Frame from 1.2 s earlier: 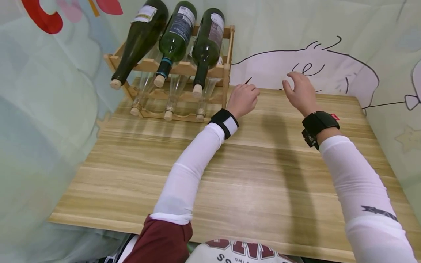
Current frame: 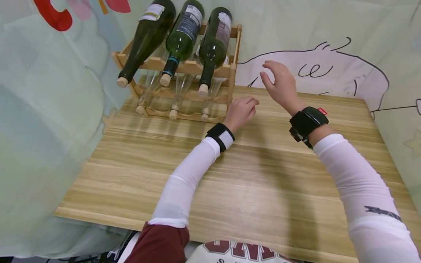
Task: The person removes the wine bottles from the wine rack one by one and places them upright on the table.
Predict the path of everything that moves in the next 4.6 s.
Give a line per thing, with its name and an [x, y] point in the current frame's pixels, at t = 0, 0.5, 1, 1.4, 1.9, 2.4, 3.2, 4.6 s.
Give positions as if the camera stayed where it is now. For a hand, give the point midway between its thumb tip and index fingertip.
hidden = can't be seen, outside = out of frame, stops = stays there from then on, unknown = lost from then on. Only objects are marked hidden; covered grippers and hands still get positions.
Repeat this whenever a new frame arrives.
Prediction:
left hand: [248, 105] [244, 109] [237, 111] [232, 112] [225, 112] [209, 99] [202, 81] [207, 75]
right hand: [253, 70] [238, 71] [225, 72] [224, 72] [224, 70] [225, 72] stops

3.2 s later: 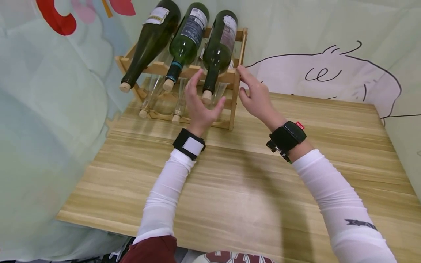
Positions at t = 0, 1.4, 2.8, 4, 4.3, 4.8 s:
dark green wine bottle with mauve and white label: [219, 49] [219, 49] [217, 46] [212, 62] [212, 64] [210, 71]
left hand: [205, 86] [211, 79] [212, 84] [201, 100] [201, 104] [198, 111]

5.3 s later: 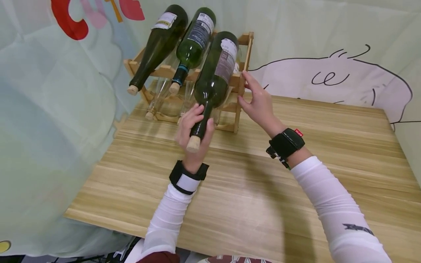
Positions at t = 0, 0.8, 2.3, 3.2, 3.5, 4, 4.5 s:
dark green wine bottle with mauve and white label: [213, 80] [210, 89] [208, 107] [223, 126] [232, 128] [237, 130] [241, 130]
left hand: [198, 118] [194, 129] [194, 152] [201, 164] [209, 156] [218, 141] [225, 130]
right hand: [232, 84] [230, 85] [202, 106] [216, 123] [224, 126] [231, 129] [233, 130]

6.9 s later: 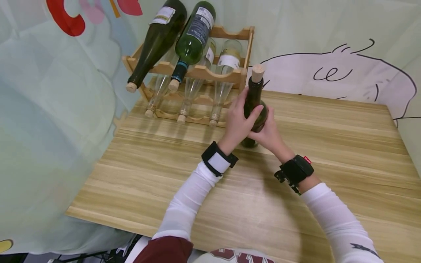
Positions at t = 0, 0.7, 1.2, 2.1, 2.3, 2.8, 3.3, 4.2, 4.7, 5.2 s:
dark green wine bottle with mauve and white label: [254, 113] [262, 108] [264, 105] [266, 98] [267, 97] [269, 94] [270, 92] stops
left hand: [247, 97] [256, 90] [257, 87] [260, 79] [261, 77] [262, 75] [263, 72] [264, 71] [261, 80] [260, 88]
right hand: [243, 117] [250, 113] [251, 110] [253, 102] [254, 102] [256, 99] stops

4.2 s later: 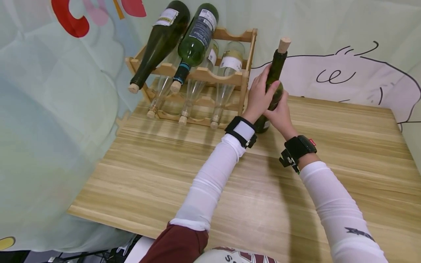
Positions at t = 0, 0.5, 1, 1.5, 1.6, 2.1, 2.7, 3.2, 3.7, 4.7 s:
left hand: [266, 73] [263, 82] [262, 90] [244, 87] [237, 85] [209, 75] [185, 70] [179, 73] stops

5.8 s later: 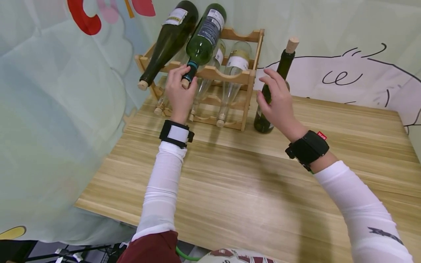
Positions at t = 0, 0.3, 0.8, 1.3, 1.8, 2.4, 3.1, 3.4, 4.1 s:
green wine bottle with teal neck band: [202, 42] [202, 42] [202, 43] [202, 44] [200, 48] [201, 48] [201, 48] [198, 48] [193, 56]
left hand: [186, 73] [185, 73] [185, 73] [186, 74] [184, 79] [185, 80] [186, 81] [183, 82] [175, 92]
right hand: [251, 85] [242, 79] stops

